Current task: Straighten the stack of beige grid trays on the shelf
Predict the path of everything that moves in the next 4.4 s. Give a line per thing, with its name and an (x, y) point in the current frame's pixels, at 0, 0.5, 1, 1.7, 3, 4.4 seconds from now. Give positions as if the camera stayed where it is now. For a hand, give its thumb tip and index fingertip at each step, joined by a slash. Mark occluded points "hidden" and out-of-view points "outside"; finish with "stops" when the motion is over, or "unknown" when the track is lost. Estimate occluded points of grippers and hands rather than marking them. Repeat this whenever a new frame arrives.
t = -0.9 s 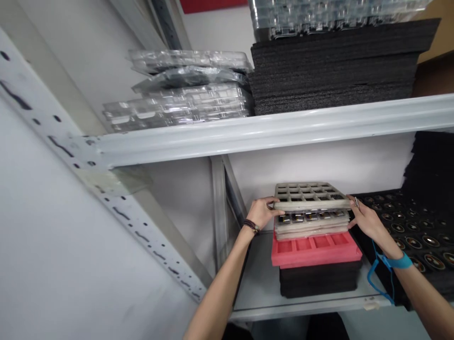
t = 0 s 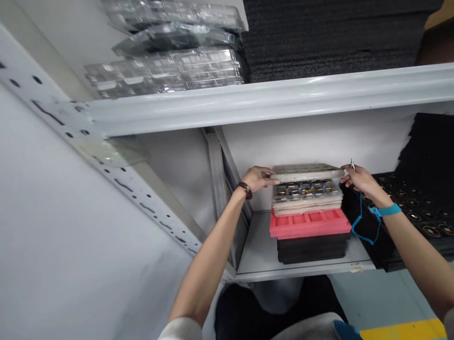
beige grid tray: (307, 171) (306, 175) (305, 177) (303, 181) (303, 188) (306, 184)
small metal tweezers: (353, 165) (350, 170) (348, 173) (347, 180) (345, 189) (323, 204)
left hand: (217, 177)/(214, 173) (220, 183)/(214, 183) (220, 183)/(213, 185) (219, 195)/(214, 191) (221, 195)/(219, 191) (221, 178)/(222, 175)
right hand: (281, 164)/(279, 168) (281, 169)/(280, 175) (282, 171)/(279, 178) (281, 176)/(279, 183) (275, 178)/(277, 190) (266, 196)/(261, 188)

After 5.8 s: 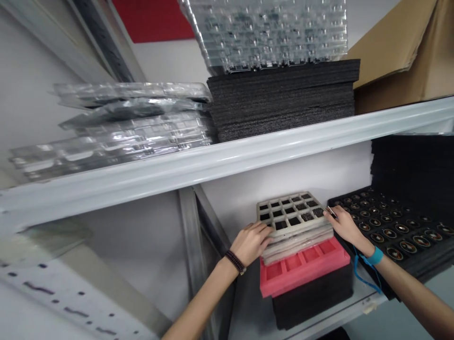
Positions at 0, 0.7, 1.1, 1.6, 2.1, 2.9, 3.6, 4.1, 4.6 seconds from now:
beige grid tray: (291, 212) (292, 214) (293, 218) (273, 209) (262, 209) (255, 206) (265, 203) (270, 205) (271, 211)
small metal tweezers: (331, 212) (326, 215) (299, 260) (274, 237) (268, 234) (265, 232) (268, 228) (270, 231) hidden
left hand: (210, 235)/(211, 230) (214, 236)/(215, 229) (214, 233)/(214, 223) (207, 231)/(216, 220) (205, 222)/(213, 215) (206, 222)/(211, 216) (212, 237)/(209, 235) (212, 236)/(208, 239) (214, 230)/(216, 228)
right hand: (263, 210)/(265, 213) (262, 212)/(264, 213) (231, 248)/(232, 232) (231, 236)/(224, 231) (230, 237)/(225, 235) (230, 240)/(226, 234) (229, 234)/(229, 233) (227, 233)/(228, 230) (228, 238)/(225, 235)

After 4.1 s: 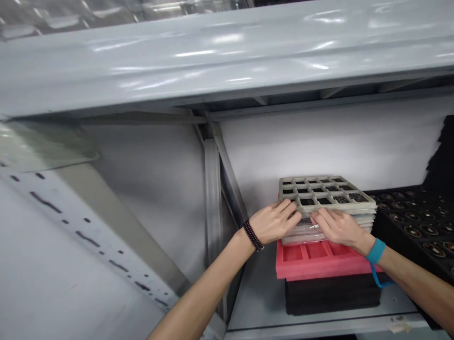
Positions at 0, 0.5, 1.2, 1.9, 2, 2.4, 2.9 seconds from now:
beige grid tray: (323, 192) (324, 201) (328, 201) (334, 198) (335, 198) (340, 192) (341, 193)
left hand: (236, 215)/(232, 217) (240, 209)/(243, 207) (236, 199)/(236, 198) (232, 192)/(233, 183) (232, 192)/(233, 182) (231, 191)/(233, 185) (232, 200)/(237, 197)
right hand: (254, 216)/(255, 214) (255, 222)/(252, 218) (255, 220)/(251, 218) (255, 223)/(251, 221) (255, 224)/(251, 221) (255, 227)/(249, 221) (273, 226)/(264, 217)

